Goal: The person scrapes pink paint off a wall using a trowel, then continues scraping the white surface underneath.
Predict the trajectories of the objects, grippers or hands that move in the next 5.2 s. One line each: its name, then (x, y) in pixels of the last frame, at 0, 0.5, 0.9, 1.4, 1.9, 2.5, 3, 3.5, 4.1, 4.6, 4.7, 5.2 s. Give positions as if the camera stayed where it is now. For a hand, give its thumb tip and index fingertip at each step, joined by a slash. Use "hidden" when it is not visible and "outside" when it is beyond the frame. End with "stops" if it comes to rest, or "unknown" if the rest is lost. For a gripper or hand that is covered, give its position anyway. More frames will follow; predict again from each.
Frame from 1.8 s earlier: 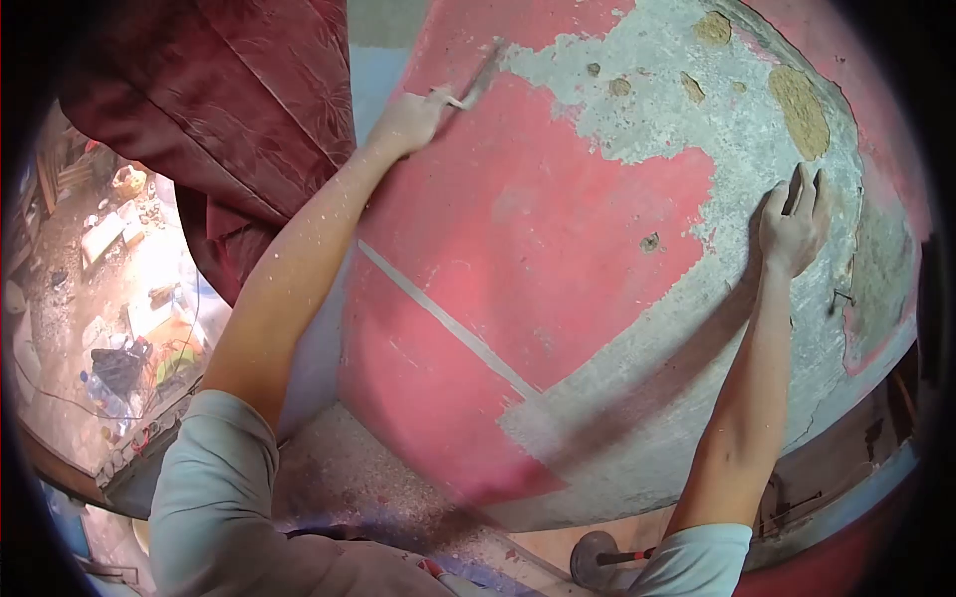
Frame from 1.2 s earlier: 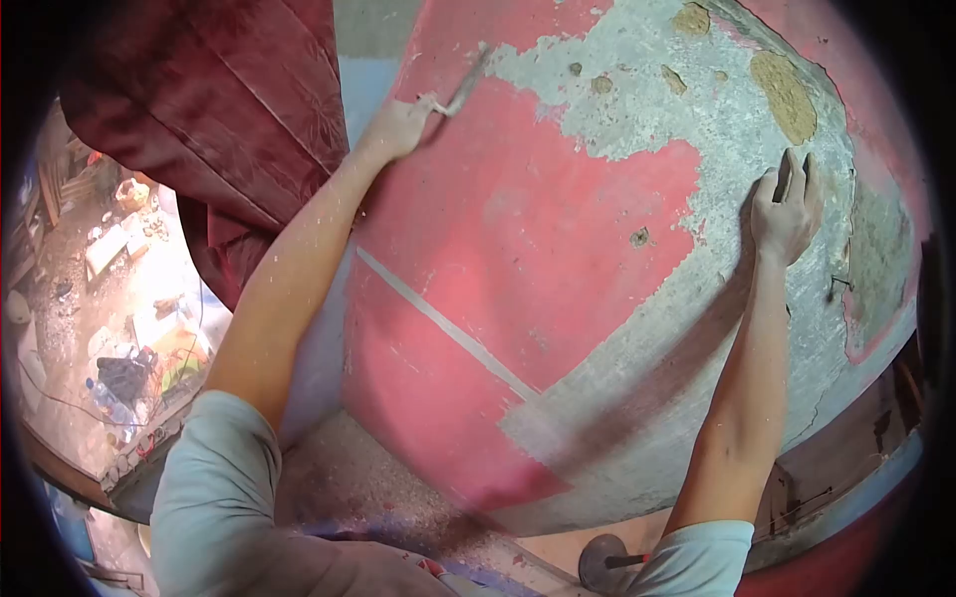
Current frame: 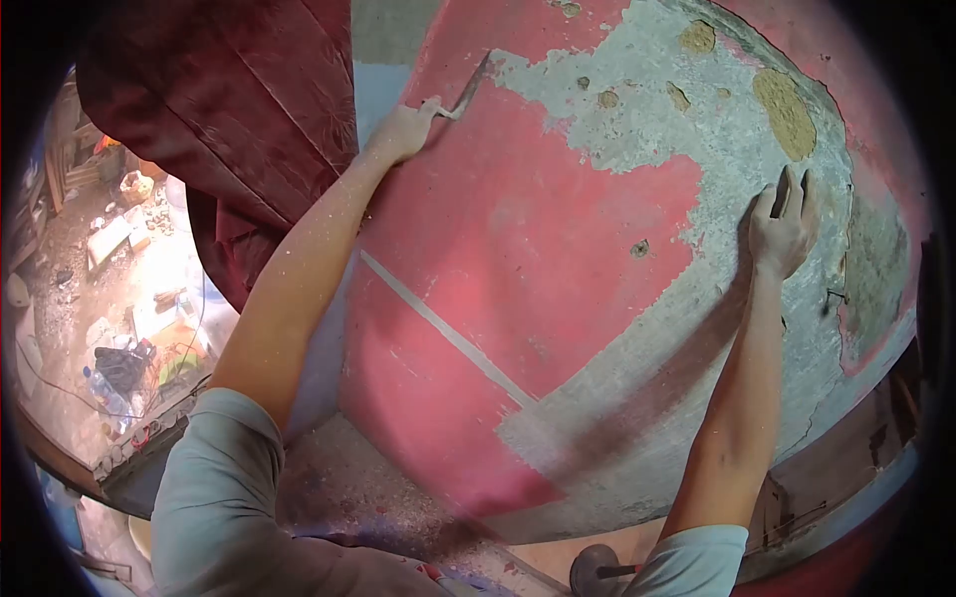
pointed metal trowel with red and black handle: (462, 103) (473, 115) (448, 108) (461, 118) (461, 125) (446, 117) (447, 118) (448, 121) (452, 130) (447, 126) (459, 123) (491, 106)
left hand: (439, 100)/(432, 122) (442, 108)/(439, 124) (422, 104)/(421, 124) (438, 113)/(429, 131) (431, 118)/(426, 135) (429, 114)/(424, 135) (430, 118)/(422, 135) (425, 119)/(419, 144) (435, 130)/(430, 147) (425, 123)/(426, 142) (438, 119)/(437, 133) (467, 98)/(459, 112)

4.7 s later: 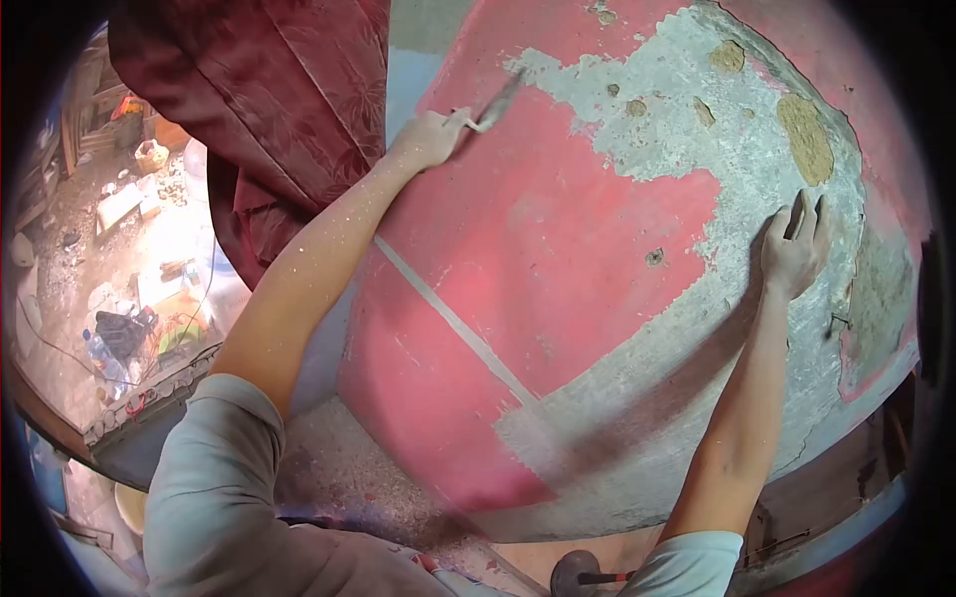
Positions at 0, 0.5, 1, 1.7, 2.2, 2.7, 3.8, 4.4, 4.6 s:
pointed metal trowel with red and black handle: (488, 116) (521, 103) (533, 111) (507, 94) (520, 121) (523, 116) (541, 110) (499, 83) (529, 100)
left hand: (468, 110)/(465, 125) (499, 93)/(489, 106) (504, 100)/(498, 106) (485, 87)/(472, 111) (489, 107)/(485, 124) (488, 105)/(484, 110) (514, 95)/(507, 106) (480, 71)/(474, 85) (500, 84)/(494, 93)

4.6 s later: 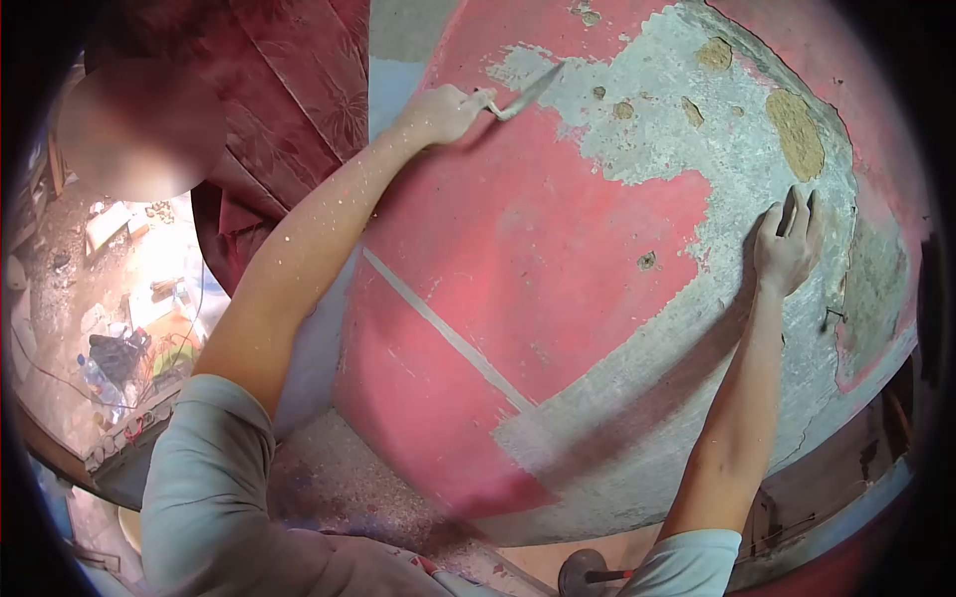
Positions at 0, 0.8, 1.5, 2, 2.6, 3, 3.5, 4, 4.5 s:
pointed metal trowel with red and black handle: (514, 106) (498, 98) (495, 103) (510, 109) (510, 110) (508, 106) (481, 80) (509, 94) (482, 73)
left hand: (484, 91)/(479, 101) (469, 95)/(470, 93) (470, 95)/(463, 109) (480, 97)/(474, 111) (483, 99)/(478, 114) (485, 96)/(476, 113) (450, 82)/(455, 72) (480, 85)/(465, 86) (465, 66)/(455, 81)

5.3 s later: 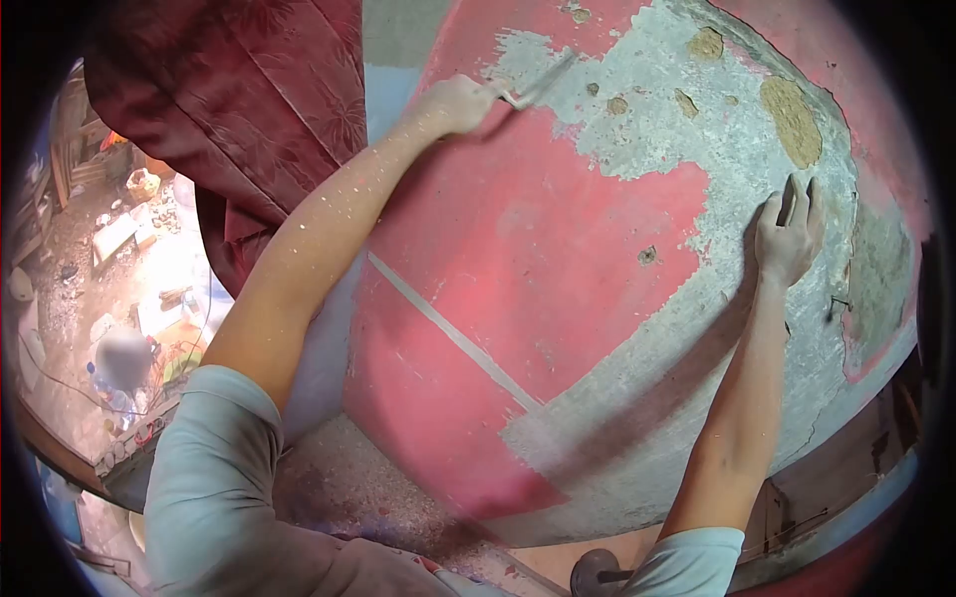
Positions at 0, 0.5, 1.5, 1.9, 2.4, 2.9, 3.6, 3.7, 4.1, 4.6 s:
pointed metal trowel with red and black handle: (530, 94) (500, 77) (504, 84) (503, 82) (519, 97) (544, 106) (560, 101) (565, 108) (554, 104) (531, 95)
left hand: (492, 91)/(496, 91) (475, 77)/(477, 79) (484, 89)/(481, 85) (483, 76)/(472, 90) (489, 92)/(487, 99) (504, 96)/(502, 103) (513, 99)/(530, 89) (524, 96)/(520, 98) (530, 89)/(503, 111) (497, 86)/(477, 102)

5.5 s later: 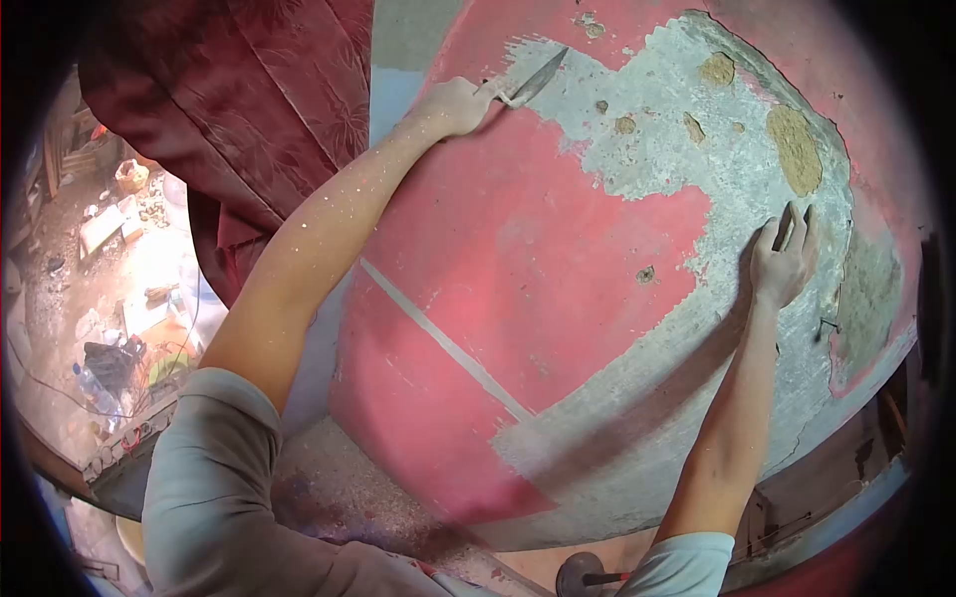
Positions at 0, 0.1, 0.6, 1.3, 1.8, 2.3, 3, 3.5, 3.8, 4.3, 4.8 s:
pointed metal trowel with red and black handle: (521, 94) (501, 81) (502, 84) (494, 86) (506, 114) (374, 477) (463, 455) (624, 257) (606, 130) (563, 104) (510, 70)
left hand: (486, 88)/(484, 82) (469, 78)/(469, 77) (472, 81)/(468, 79) (471, 79)/(455, 95) (476, 114)/(477, 109) (368, 462)/(373, 474) (456, 479)/(457, 478) (465, 253)/(476, 215) (463, 171)/(473, 97) (459, 176)/(473, 109) (457, 173)/(474, 111)
right hand: (778, 219)/(796, 202) (777, 219)/(795, 202) (778, 220)/(796, 202) (778, 220)/(795, 202) (779, 220)/(796, 202) (737, 265)/(754, 246) (462, 490)/(472, 469) (584, 325)/(623, 280) (572, 156)/(615, 149) (517, 115)/(568, 111) (475, 93)/(521, 82)

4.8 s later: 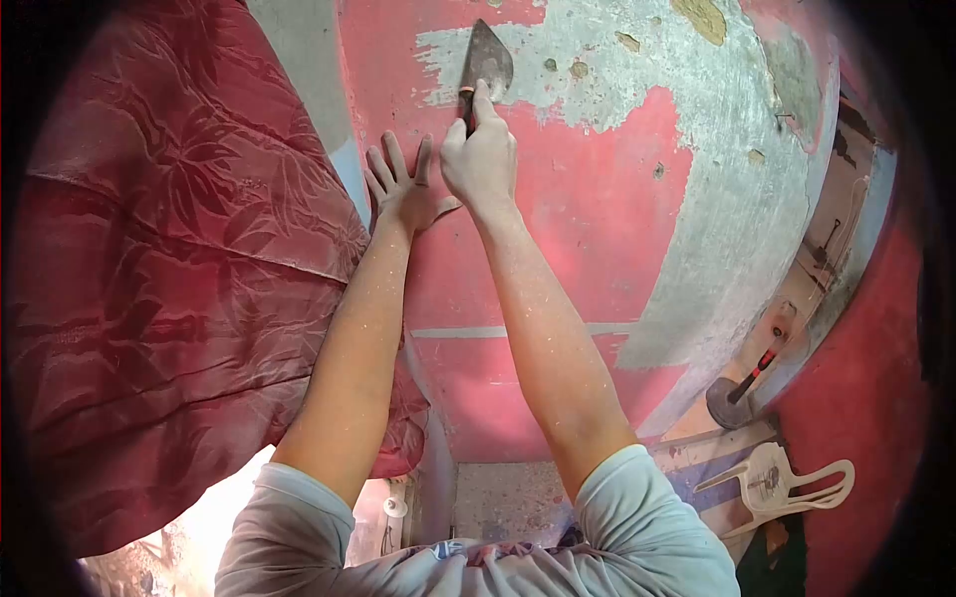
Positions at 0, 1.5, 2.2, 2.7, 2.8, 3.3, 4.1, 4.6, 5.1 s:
pointed metal trowel with red and black handle: (480, 82) (478, 83) (462, 82) (440, 85) (443, 86) (470, 84) (512, 77) (502, 75) (470, 75)
left hand: (454, 201)/(423, 138) (443, 191)/(412, 141) (436, 187)/(415, 144) (442, 187)/(413, 139) (445, 190)/(415, 143) (447, 196)/(419, 144) (460, 203)/(424, 139) unknown
right hand: (468, 124)/(492, 87) (434, 118)/(456, 75) (428, 120)/(438, 79) (423, 129)/(425, 87) (428, 127)/(432, 83) (434, 125)/(440, 84) (475, 112)/(479, 75) (471, 110)/(472, 72) (446, 117)/(443, 85)

